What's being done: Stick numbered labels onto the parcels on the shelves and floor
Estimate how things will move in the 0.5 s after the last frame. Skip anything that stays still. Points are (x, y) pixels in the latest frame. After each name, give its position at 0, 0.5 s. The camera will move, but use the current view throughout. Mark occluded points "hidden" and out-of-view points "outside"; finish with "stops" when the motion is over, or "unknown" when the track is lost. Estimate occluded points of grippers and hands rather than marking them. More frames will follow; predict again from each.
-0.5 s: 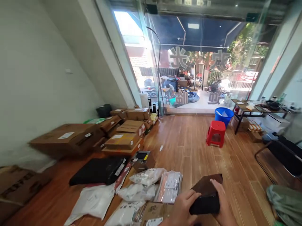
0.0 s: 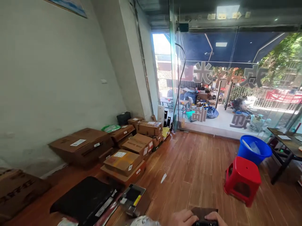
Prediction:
black plastic-wrapped parcel: (208, 216) (199, 142)

